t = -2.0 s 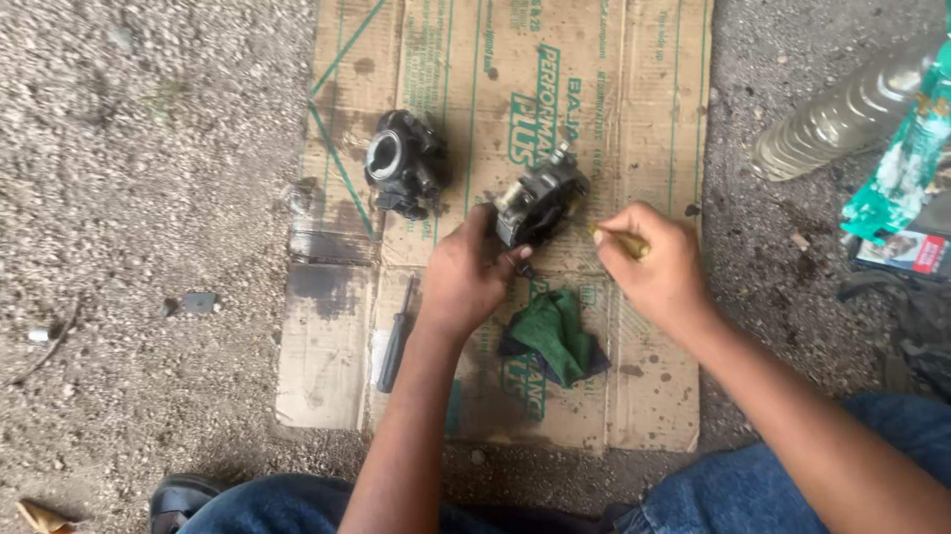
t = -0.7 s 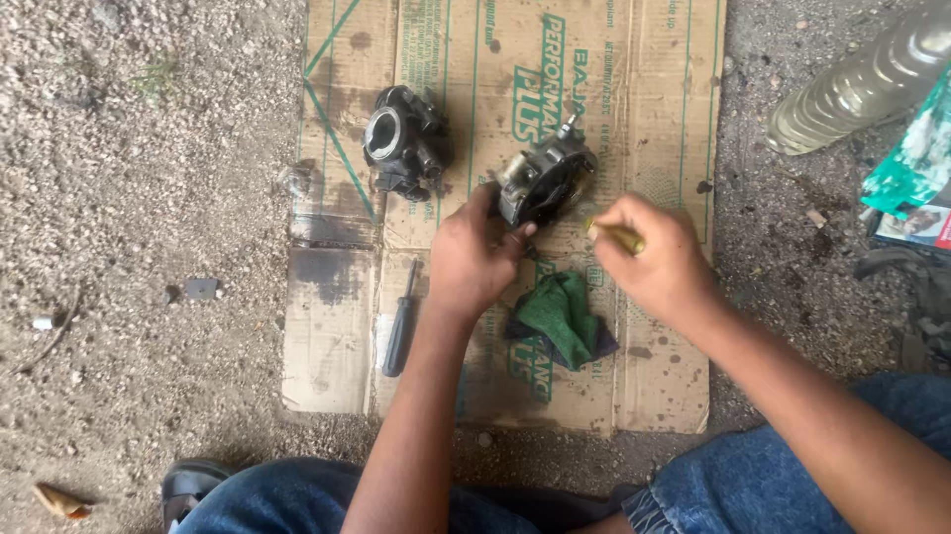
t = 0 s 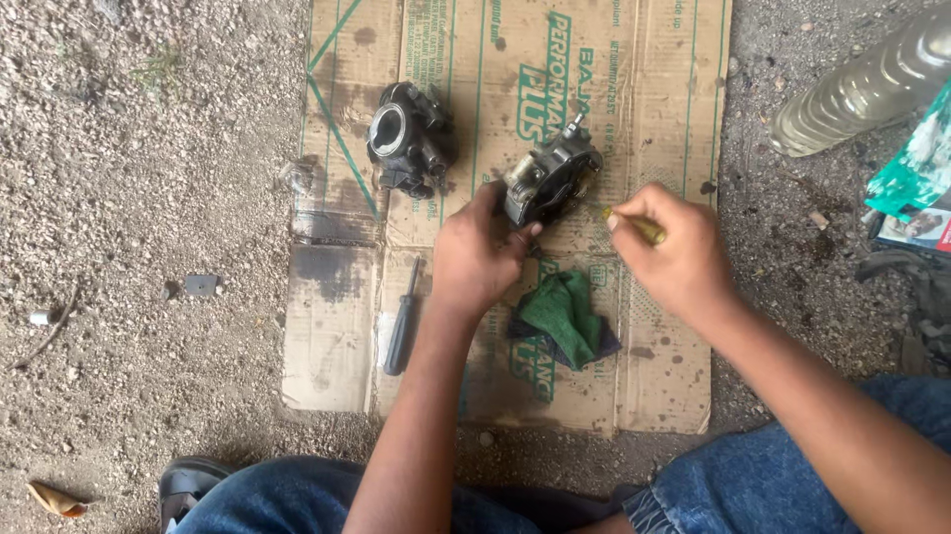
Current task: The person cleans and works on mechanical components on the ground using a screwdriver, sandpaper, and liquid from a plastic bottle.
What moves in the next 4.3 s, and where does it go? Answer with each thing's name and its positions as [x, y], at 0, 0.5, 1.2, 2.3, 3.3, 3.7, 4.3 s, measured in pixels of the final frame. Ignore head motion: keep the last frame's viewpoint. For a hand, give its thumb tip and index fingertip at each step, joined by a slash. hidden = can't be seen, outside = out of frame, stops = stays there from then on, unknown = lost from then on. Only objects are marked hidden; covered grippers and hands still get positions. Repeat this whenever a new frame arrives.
yellow-handled screwdriver: [627, 223] [615, 236] [597, 249] [598, 245] [606, 238] [646, 274] [624, 296]
right hand: [615, 222]/[623, 230] [605, 240]/[614, 248] [589, 249]/[602, 259] [586, 244]/[600, 254] [593, 236]/[605, 248] [635, 311]/[635, 284] [905, 164]/[850, 170]

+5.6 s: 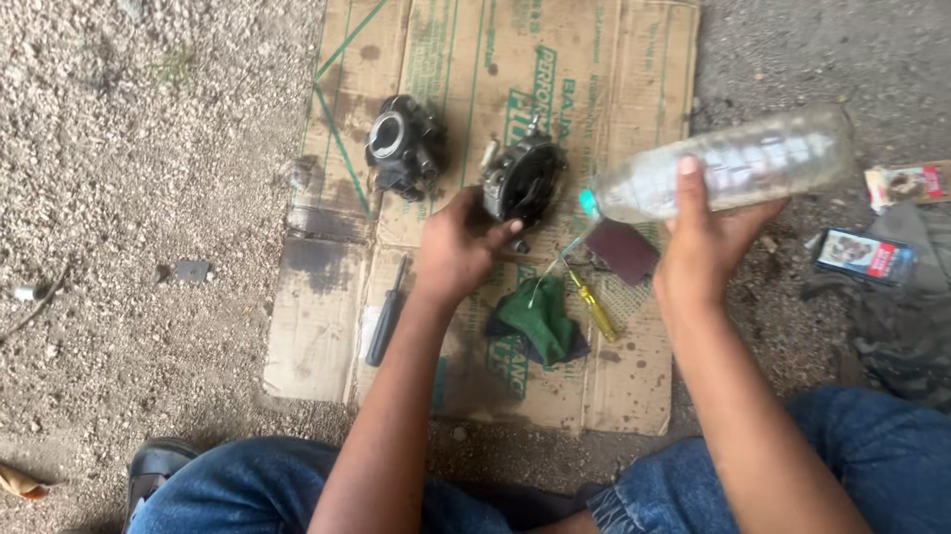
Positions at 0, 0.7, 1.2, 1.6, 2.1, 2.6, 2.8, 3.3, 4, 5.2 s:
yellow-handled screwdriver: [590, 301] [590, 301] [590, 301] [590, 301] [590, 301] [590, 301] [590, 301] [590, 301] [590, 301] [580, 225]
clear plastic bottle with green label: [728, 168] [720, 142] [724, 139] [726, 134] [713, 136] [703, 137] [701, 137] [718, 139] [817, 109] [783, 105]
right hand: [688, 168]/[788, 159] [654, 180]/[793, 146] [660, 185]/[803, 146] [661, 182]/[803, 141] [655, 184]/[794, 144] [640, 177]/[778, 142] [638, 189]/[776, 148] [674, 148]/[776, 130] [833, 100]/[770, 157] [580, 236]/[572, 211]

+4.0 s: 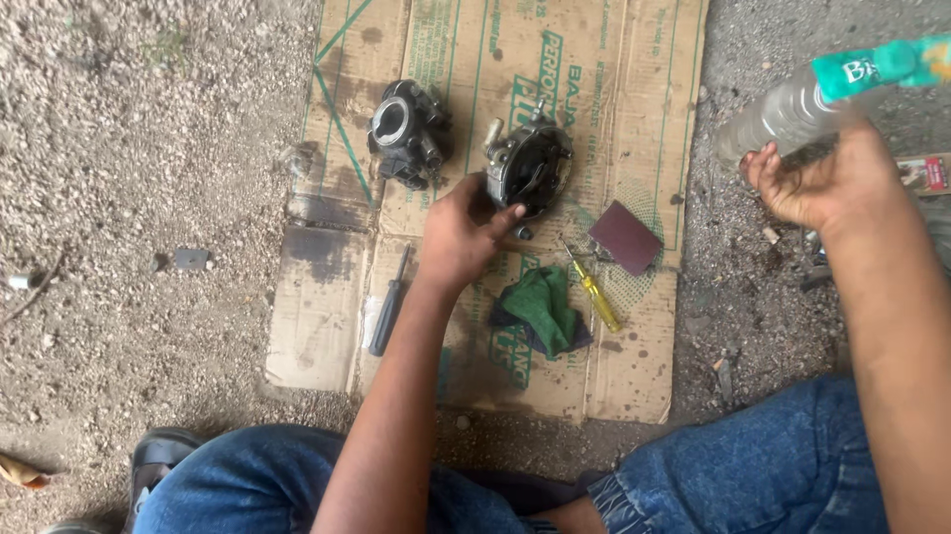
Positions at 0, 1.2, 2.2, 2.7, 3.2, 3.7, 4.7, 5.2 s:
yellow-handled screwdriver: [593, 291] [591, 209] [593, 222] [593, 214] [591, 212] [591, 213] [583, 221] [582, 222]
clear plastic bottle with green label: [814, 104] [776, 88] stops
right hand: [831, 94]/[769, 151] [590, 221]/[582, 196] [582, 227]/[571, 217] [582, 222]/[568, 213] [582, 217]/[572, 208] [582, 217]/[572, 209] [576, 222]/[565, 212] [573, 221]/[566, 213]

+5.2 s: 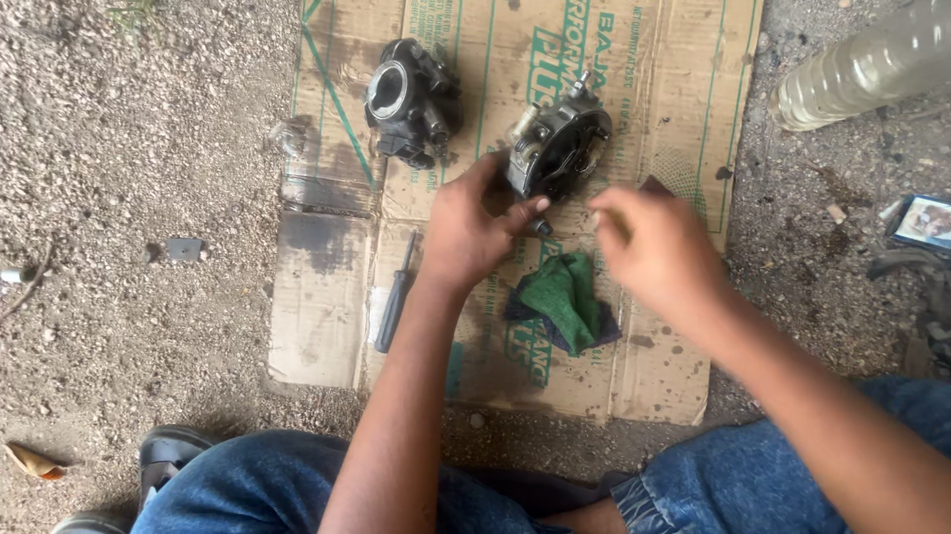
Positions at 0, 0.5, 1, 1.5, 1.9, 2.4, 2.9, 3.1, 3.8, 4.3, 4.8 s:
yellow-handled screwdriver: [612, 218] [618, 212] [624, 215] [625, 217] [617, 227] [627, 215] [632, 215] [622, 227] [618, 228] [615, 220] [608, 225]
right hand: [600, 213]/[592, 205] [603, 222]/[590, 212] [607, 220]/[598, 211] [609, 224]/[598, 216] [612, 219]/[604, 215] [619, 219]/[609, 217] [623, 222]/[614, 220] [615, 226]/[606, 226] [615, 215]/[609, 213] [611, 216]/[603, 210] [604, 218]/[594, 214]

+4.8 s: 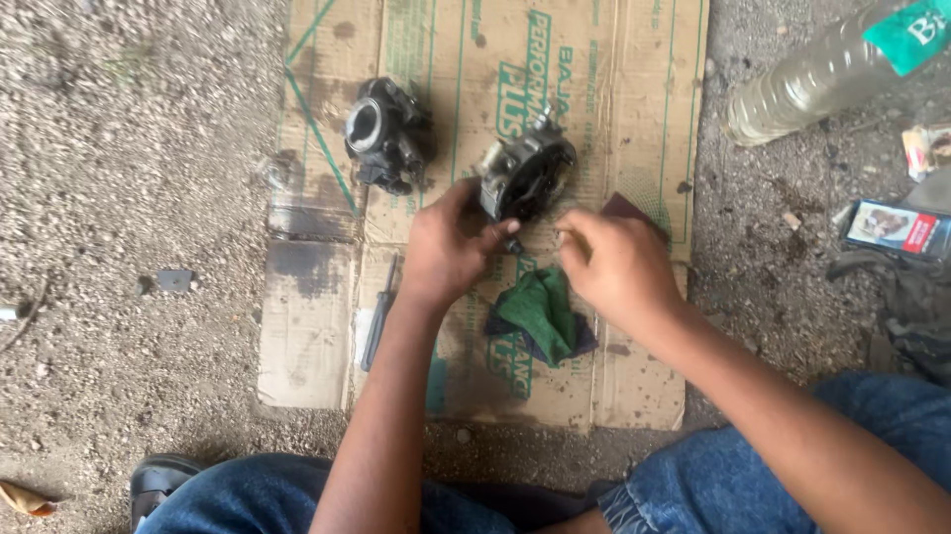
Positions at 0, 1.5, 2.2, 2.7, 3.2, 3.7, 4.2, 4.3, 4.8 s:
metal carburetor float bowl with dark interior: [528, 175] [510, 188] [509, 186] [512, 186] stops
yellow-handled screwdriver: [575, 242] [591, 230] [584, 237] [582, 236] [583, 235] [582, 239] [587, 235] [587, 232] [588, 226]
left hand: [514, 229]/[482, 191] [490, 218]/[475, 188] [488, 217]/[475, 190] [492, 219]/[475, 189] stops
right hand: [571, 236]/[562, 233] [580, 247]/[577, 232] [574, 244]/[574, 242] [574, 241]/[574, 245] [578, 237]/[580, 241] [577, 239]/[580, 245] [584, 237]/[585, 245] [587, 235]/[586, 241] [589, 233]/[590, 239]

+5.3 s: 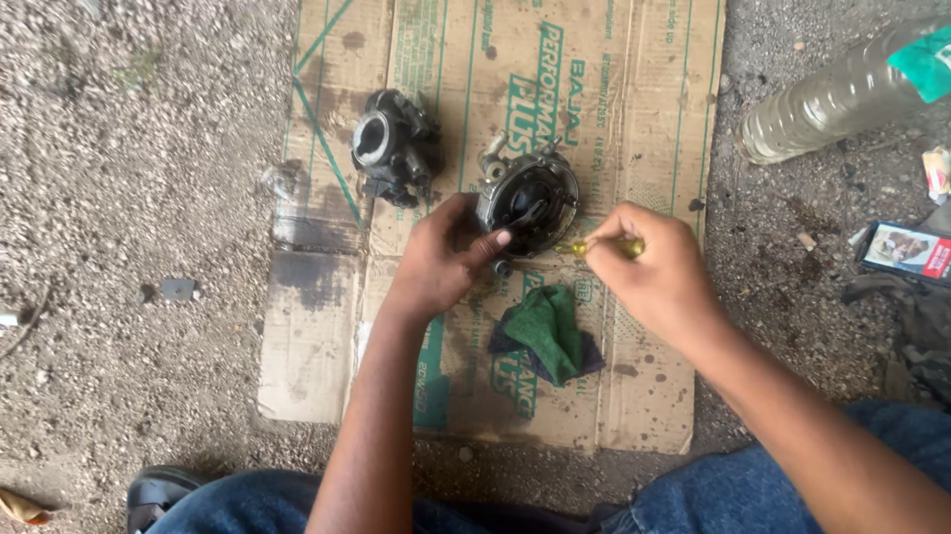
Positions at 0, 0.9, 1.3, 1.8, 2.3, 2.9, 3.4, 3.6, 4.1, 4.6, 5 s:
metal carburetor float bowl with dark interior: [528, 202] [530, 204] [528, 201] [532, 203] [530, 208] [508, 181] stops
yellow-handled screwdriver: [597, 248] [593, 252] [590, 267] [582, 290] [621, 253] [594, 255] [593, 255] [587, 262] [593, 245] [583, 270] [601, 235]
left hand: [509, 236]/[490, 212] [510, 237]/[490, 212] [512, 239]/[485, 219] [515, 241]/[486, 219] [516, 243]/[490, 216] [498, 228]/[470, 197] stops
right hand: [593, 248]/[597, 255] [593, 251]/[596, 258] [581, 268]/[584, 279] [577, 291]/[581, 298] [619, 254]/[621, 262] [589, 259]/[572, 240] [584, 255]/[567, 245] [581, 260]/[564, 245] [588, 251]/[569, 241] [573, 267]/[558, 252] [595, 242]/[575, 227]

